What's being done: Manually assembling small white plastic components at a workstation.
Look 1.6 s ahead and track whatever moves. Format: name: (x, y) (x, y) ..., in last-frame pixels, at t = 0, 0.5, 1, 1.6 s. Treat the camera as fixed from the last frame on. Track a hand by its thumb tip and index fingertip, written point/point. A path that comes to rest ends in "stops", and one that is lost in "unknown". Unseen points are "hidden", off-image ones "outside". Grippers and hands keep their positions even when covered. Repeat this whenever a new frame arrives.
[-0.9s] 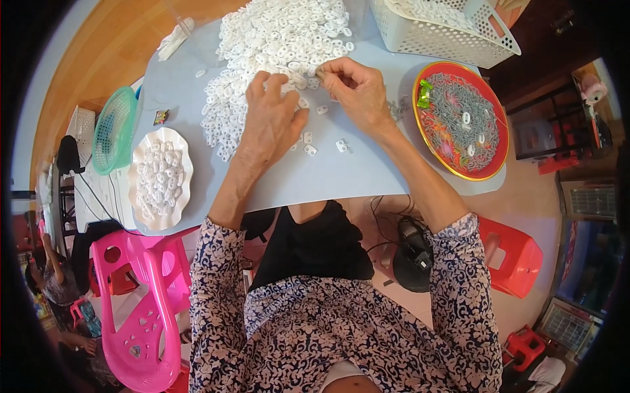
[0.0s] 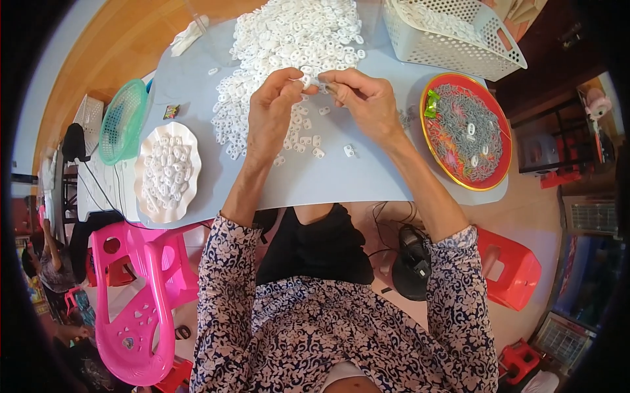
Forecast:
small white plastic piece: (306, 79) (314, 83) (319, 87) (320, 81)
left hand: (298, 83)/(305, 77) (305, 84)/(311, 79) (310, 88)/(315, 80) (310, 85)/(319, 96)

